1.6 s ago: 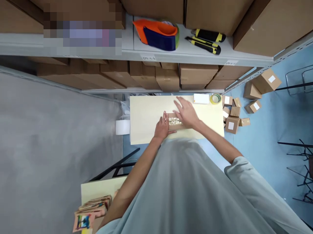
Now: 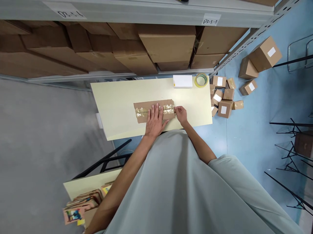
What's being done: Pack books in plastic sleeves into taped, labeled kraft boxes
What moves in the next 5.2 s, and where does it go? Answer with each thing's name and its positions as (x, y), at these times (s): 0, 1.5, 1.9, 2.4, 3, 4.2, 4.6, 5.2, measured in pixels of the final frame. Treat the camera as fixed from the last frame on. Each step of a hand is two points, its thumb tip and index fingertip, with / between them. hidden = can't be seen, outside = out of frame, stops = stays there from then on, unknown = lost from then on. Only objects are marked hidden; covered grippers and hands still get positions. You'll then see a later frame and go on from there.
left hand: (169, 120)/(162, 106) (148, 118)/(150, 117) (145, 117)/(149, 115) (156, 121)/(154, 107) (156, 126)/(154, 111) (156, 123)/(148, 107) (155, 123)/(140, 106) (150, 111)/(143, 111)
right hand: (174, 105)/(176, 109) (161, 120)/(162, 108) (161, 120)/(162, 108) (157, 122)/(154, 109) (159, 123)/(155, 111) (161, 122)/(161, 106) (165, 117)/(173, 102) (168, 113)/(176, 102)

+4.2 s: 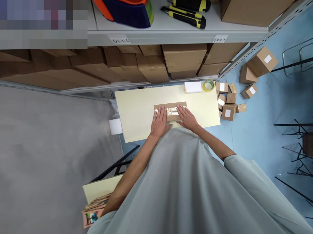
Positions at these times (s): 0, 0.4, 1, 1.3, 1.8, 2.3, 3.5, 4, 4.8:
left hand: (172, 123)/(165, 109) (171, 123)/(159, 108) (166, 113)/(160, 114) (165, 113)/(160, 113) (172, 112)/(151, 110) (161, 112)/(155, 110) (161, 106)/(151, 103) (162, 111)/(146, 106) (172, 108)/(155, 97)
right hand: (177, 122)/(176, 108) (180, 117)/(186, 104) (183, 113)/(188, 105) (184, 111)/(186, 105) (176, 109)/(186, 102) (185, 108)/(186, 102) (182, 103)/(186, 102) (182, 107)/(189, 102) (172, 106)/(185, 95)

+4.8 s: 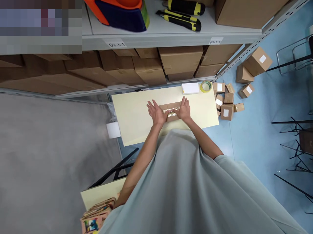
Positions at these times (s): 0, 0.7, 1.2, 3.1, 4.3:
left hand: (171, 110)/(153, 99) (160, 113)/(143, 105) (163, 117)/(159, 116) unknown
right hand: (171, 108)/(183, 96) (183, 107)/(189, 99) (182, 113)/(183, 110) (183, 108)/(182, 113) (188, 113)/(186, 114)

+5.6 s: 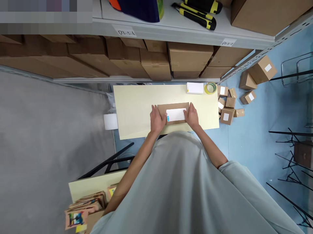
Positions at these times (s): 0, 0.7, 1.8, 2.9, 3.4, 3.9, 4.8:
taped kraft box with white label: (174, 113) (174, 114) (172, 109) (170, 104) (163, 104) (161, 104) (168, 114)
left hand: (166, 114)/(160, 106) (170, 125)/(158, 112) (161, 119)/(157, 114) (159, 113)/(158, 112) (152, 114)/(152, 112) (150, 113)/(150, 112) (171, 128)/(170, 115)
right hand: (184, 110)/(188, 103) (183, 120)/(190, 110) (185, 115)/(188, 112) (186, 109)/(185, 108) (179, 107)/(178, 106) (177, 108)/(176, 106) (172, 125)/(168, 116)

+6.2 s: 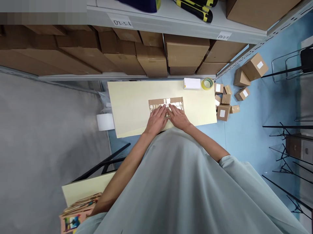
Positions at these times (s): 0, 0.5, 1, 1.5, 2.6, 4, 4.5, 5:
left hand: (168, 118)/(169, 108) (167, 116)/(165, 105) (158, 117)/(153, 106) (171, 119)/(168, 106) (154, 113)/(151, 110) (155, 118)/(153, 115) (164, 121)/(159, 111) (169, 124)/(168, 112)
right hand: (170, 117)/(166, 109) (172, 114)/(171, 105) (180, 113)/(180, 103) (170, 114)/(166, 106) (185, 107)/(184, 106) (185, 111)/(184, 108) (178, 115)/(177, 106) (172, 119)/(170, 111)

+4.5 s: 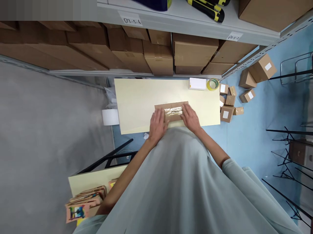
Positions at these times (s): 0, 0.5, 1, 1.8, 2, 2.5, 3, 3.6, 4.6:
taped kraft box with white label: (172, 112) (172, 111) (172, 111) (172, 112) (172, 112) (171, 108) (171, 108) (170, 108) (171, 106)
left hand: (168, 120)/(163, 110) (173, 124)/(172, 111) (170, 122)/(171, 110) (168, 124)/(161, 110) (164, 124)/(157, 115) (159, 113)/(155, 106) (164, 121)/(157, 109) (157, 110)/(153, 104) (164, 115)/(152, 104)
right hand: (182, 115)/(181, 106) (176, 119)/(174, 111) (176, 117)/(171, 110) (182, 119)/(184, 107) (183, 120)/(188, 108) (186, 106)/(185, 104) (183, 119)/(187, 107) (184, 105)/(185, 103) (184, 113)/(186, 106)

